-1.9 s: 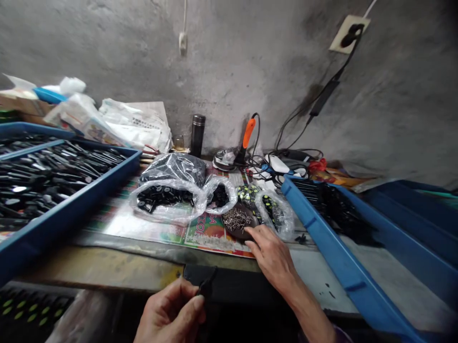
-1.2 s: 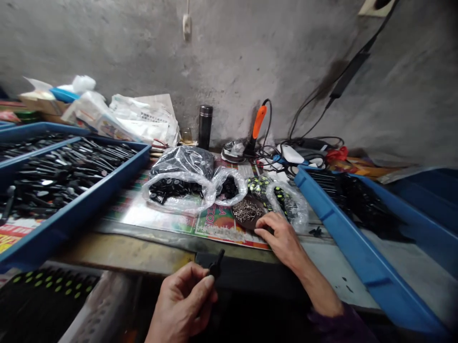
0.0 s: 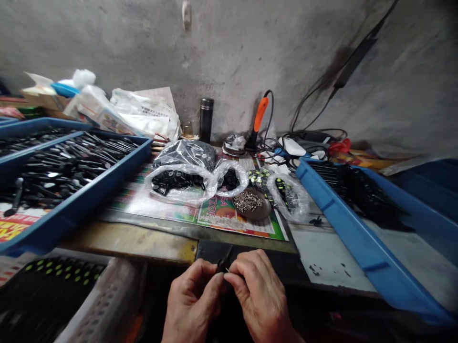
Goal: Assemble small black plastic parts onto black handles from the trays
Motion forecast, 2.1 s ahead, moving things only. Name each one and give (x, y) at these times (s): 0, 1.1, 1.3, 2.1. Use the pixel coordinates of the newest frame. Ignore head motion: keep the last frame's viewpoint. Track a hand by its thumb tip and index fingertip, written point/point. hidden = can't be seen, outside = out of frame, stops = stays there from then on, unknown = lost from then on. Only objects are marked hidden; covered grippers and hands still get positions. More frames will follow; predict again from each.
left hand: (230, 273)/(222, 283) (228, 274)/(220, 284) (229, 275)/(221, 286) (231, 277)/(222, 292)
right hand: (233, 269)/(233, 278) (221, 266)/(219, 275) stops

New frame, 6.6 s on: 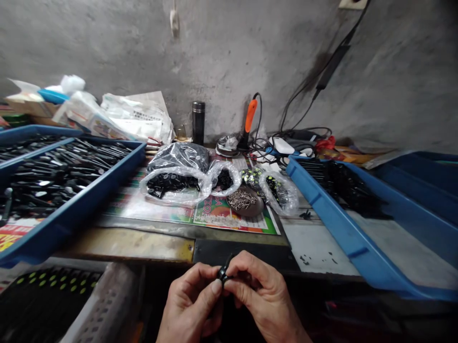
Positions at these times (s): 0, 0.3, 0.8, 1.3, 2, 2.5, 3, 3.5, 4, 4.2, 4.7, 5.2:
black handle with pointed tip: (223, 274) (224, 275) (224, 279) (225, 280) (218, 277) (213, 273) (207, 269) (202, 266) stops
small black and green button: (225, 275) (227, 274) (226, 280) (228, 281) (221, 280) (214, 274) (209, 270) (204, 267) (206, 268) (206, 267) (203, 270) (204, 265)
left hand: (227, 279)/(226, 283) (225, 282)/(222, 283) (225, 288)/(222, 292) (231, 290)/(226, 294) (219, 283)/(219, 284) (213, 280)/(210, 281) (205, 274)/(207, 274) (205, 271)/(205, 271) (205, 272)/(206, 274) (206, 273)/(206, 276) (204, 275)/(204, 275) (207, 272)/(206, 274)
right hand: (224, 283)/(228, 286) (223, 281)/(231, 277) (223, 289)/(234, 262) (227, 284)/(236, 264) (228, 288)/(223, 278) (216, 282)/(219, 273) (210, 279)/(211, 269) (207, 271)/(214, 238) (213, 256)/(217, 230) (210, 261)/(214, 231) (204, 266)/(213, 261) (204, 266)/(210, 272)

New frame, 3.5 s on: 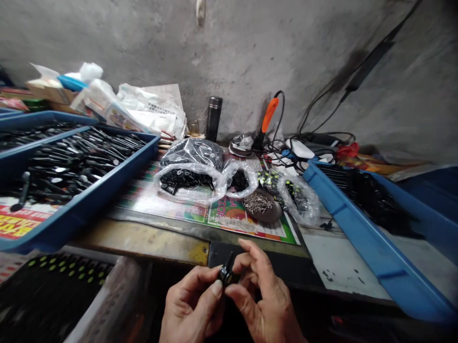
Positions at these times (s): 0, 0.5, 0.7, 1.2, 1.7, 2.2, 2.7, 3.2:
black handle with pointed tip: (225, 275) (227, 277) (227, 277) (224, 278) (224, 274) (227, 276) (222, 274) (209, 280)
small black and green button: (227, 276) (229, 278) (228, 277) (225, 279) (225, 273) (228, 276) (224, 270) (210, 256)
left hand: (229, 282)/(225, 280) (230, 284)/(227, 284) (232, 285)/(227, 286) (228, 287)/(223, 284) (232, 284)/(226, 283) (233, 286)/(225, 283) (224, 275)/(221, 271) (214, 269)/(206, 259)
right hand: (232, 283)/(237, 244) (236, 265)/(238, 235) (233, 271)/(236, 237) (227, 276)/(234, 269) (228, 276)/(230, 281) (229, 279)/(229, 281) (234, 276)/(232, 276) (222, 302)/(217, 309)

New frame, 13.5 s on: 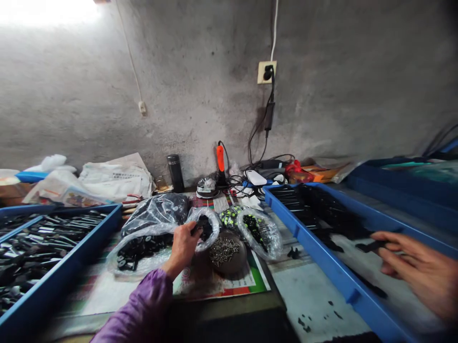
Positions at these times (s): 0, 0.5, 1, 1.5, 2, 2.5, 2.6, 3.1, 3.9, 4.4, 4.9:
small black plastic cap: (196, 229) (190, 236) (185, 307) outside outside outside outside outside outside outside outside
left hand: (202, 229)/(198, 233) (199, 234)/(198, 239) (201, 314)/(202, 323) outside outside outside outside outside outside outside outside

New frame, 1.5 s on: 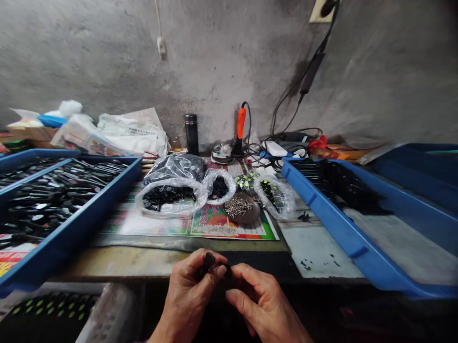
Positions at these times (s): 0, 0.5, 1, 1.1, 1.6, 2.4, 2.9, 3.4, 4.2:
black plastic handle: (229, 282) (226, 291) (224, 296) (224, 296) (221, 302) (221, 311) (221, 310) (223, 311) (225, 310)
small black plastic cap: (208, 260) (208, 266) (208, 263) (207, 263) (225, 279) (224, 284) (224, 282) (223, 289) (226, 289)
left hand: (228, 266)/(227, 267) (224, 272)/(228, 273) (224, 271)/(225, 269) (225, 272)/(224, 266) (222, 288)/(218, 296) (230, 294)/(224, 310) (232, 290)/(229, 298) (227, 296)/(229, 309) (227, 295)/(224, 309)
right hand: (228, 289)/(226, 291) (224, 298)/(222, 302) (220, 299)/(222, 304) (219, 300)/(221, 305) (220, 297)/(218, 282) (221, 303)/(219, 282) (224, 300)/(221, 280) (218, 274)/(226, 298) (227, 284)/(222, 285)

